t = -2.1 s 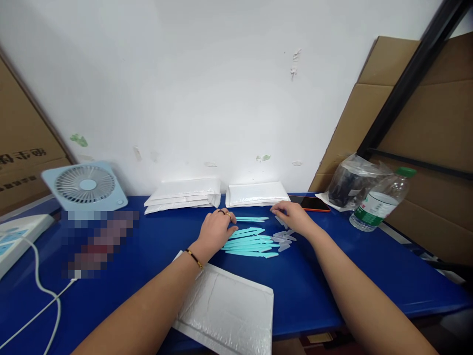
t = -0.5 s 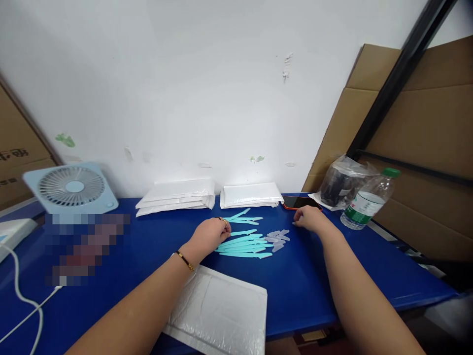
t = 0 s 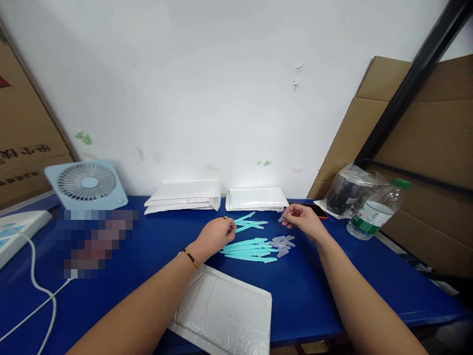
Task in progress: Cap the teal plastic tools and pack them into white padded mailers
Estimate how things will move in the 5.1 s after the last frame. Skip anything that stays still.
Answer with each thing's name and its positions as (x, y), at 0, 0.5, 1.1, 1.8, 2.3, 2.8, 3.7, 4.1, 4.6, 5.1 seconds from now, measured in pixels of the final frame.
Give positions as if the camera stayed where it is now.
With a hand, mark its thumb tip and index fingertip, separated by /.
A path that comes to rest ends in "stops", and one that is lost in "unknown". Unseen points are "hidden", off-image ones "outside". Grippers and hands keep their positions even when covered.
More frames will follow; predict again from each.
left hand: (234, 230)/(230, 238) (239, 228)/(236, 234) (240, 239)/(235, 243) (240, 234)/(236, 238) (242, 242)/(238, 244) (240, 236)/(236, 240) (245, 245)/(240, 249) (241, 230)/(239, 234) (241, 230)/(239, 233) (244, 240)/(244, 237)
right hand: (282, 217)/(285, 217) (270, 218)/(272, 216) (279, 248)/(278, 243) (269, 236)/(271, 236) (280, 242)/(282, 239) (270, 238)/(272, 239) (289, 244)/(289, 240) (281, 234)/(279, 234) (271, 229)/(267, 231) (279, 219)/(274, 218)

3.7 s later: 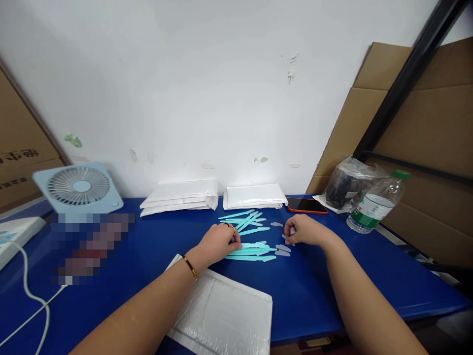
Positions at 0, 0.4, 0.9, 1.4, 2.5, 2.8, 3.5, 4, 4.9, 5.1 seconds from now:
clear plastic cap: hidden hidden hidden hidden hidden hidden (283, 267) (283, 267) (285, 269) (286, 247)
left hand: (242, 244)/(238, 248) (238, 230)/(236, 233) (238, 229)/(237, 232) (242, 240)/(241, 236) (229, 237)/(230, 242) (232, 236)/(232, 241) (239, 243)/(237, 247) (237, 241)/(234, 244) (243, 249)/(242, 251) (240, 244)/(238, 248)
right hand: (288, 242)/(288, 237) (280, 232)/(277, 231) (269, 228)/(265, 229) (277, 216)/(272, 215) (270, 232)/(265, 234) (265, 233)/(260, 234) (283, 249)/(280, 247) (278, 245)/(276, 237) (290, 274)/(281, 270) (284, 252)/(284, 250)

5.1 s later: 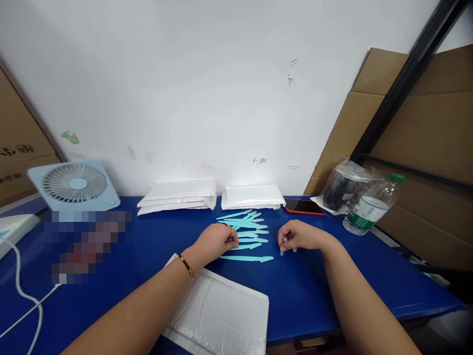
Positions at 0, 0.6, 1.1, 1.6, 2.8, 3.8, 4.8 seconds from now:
bunch of teal plastic tools: (245, 230) (245, 230) (245, 230) (245, 230) (245, 230) (241, 228) (292, 226)
teal plastic tool: (248, 258) (248, 258) (248, 258) (250, 256) (244, 224) hidden hidden
clear plastic cap: (283, 248) (269, 244) (260, 245) hidden hidden hidden hidden
clear plastic cap: hidden hidden hidden (291, 234) (268, 221) hidden hidden
left hand: (238, 244)/(236, 248) (240, 246)/(238, 248) (241, 246)/(239, 247) (245, 260)/(243, 256) (235, 226)/(232, 233) (241, 244)/(233, 213) (280, 230)/(272, 230)
right hand: (281, 253)/(281, 250) (273, 249)/(273, 245) (263, 248)/(265, 247) (294, 232)/(297, 231) (276, 227)/(276, 225) (256, 248)/(242, 213) (274, 224)/(262, 214)

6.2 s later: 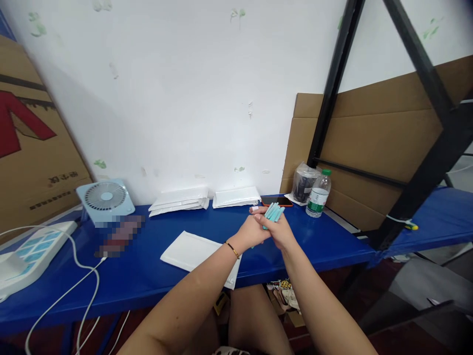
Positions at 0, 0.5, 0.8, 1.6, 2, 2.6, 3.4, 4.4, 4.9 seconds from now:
white padded mailer: (202, 257) (202, 257) (202, 260) (221, 244) (237, 255) (248, 241) (231, 216) (253, 239) (243, 235)
bunch of teal plastic tools: (271, 216) (308, 295) (310, 243) (279, 243) (287, 241) (309, 226) (242, 193) hidden hidden
left hand: (272, 230)/(274, 225) (296, 345)/(286, 315) (232, 292)/(241, 261) (181, 240)/(162, 229) (242, 276)/(255, 234) (250, 247)/(256, 230) (245, 211)/(238, 198) (265, 253)/(270, 241) (242, 251)/(255, 233)
right hand: (256, 218)/(254, 212) (309, 326)/(300, 317) (292, 233)/(297, 245) (262, 243)/(267, 244) (273, 244)/(276, 244) (310, 211)/(306, 224) (239, 174)/(237, 179) (284, 238)/(283, 219) (272, 235)/(268, 234)

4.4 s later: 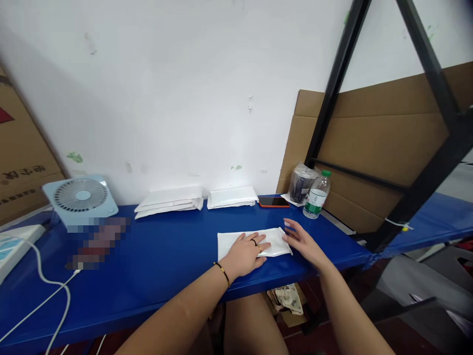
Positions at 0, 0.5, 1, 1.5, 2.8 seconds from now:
white padded mailer: (254, 245) (242, 241) (182, 187) (173, 192) (167, 192)
white padded mailer: (232, 195) (232, 195) (232, 195) (222, 193) (216, 210)
left hand: (267, 260)/(272, 246) (243, 260)/(257, 239) (157, 184)/(151, 181) (184, 195)/(184, 187) (209, 192)/(201, 183)
right hand: (286, 243)/(284, 222) (275, 240)/(270, 239) (207, 182)/(212, 176) (240, 200)/(231, 189) (249, 224)/(246, 223)

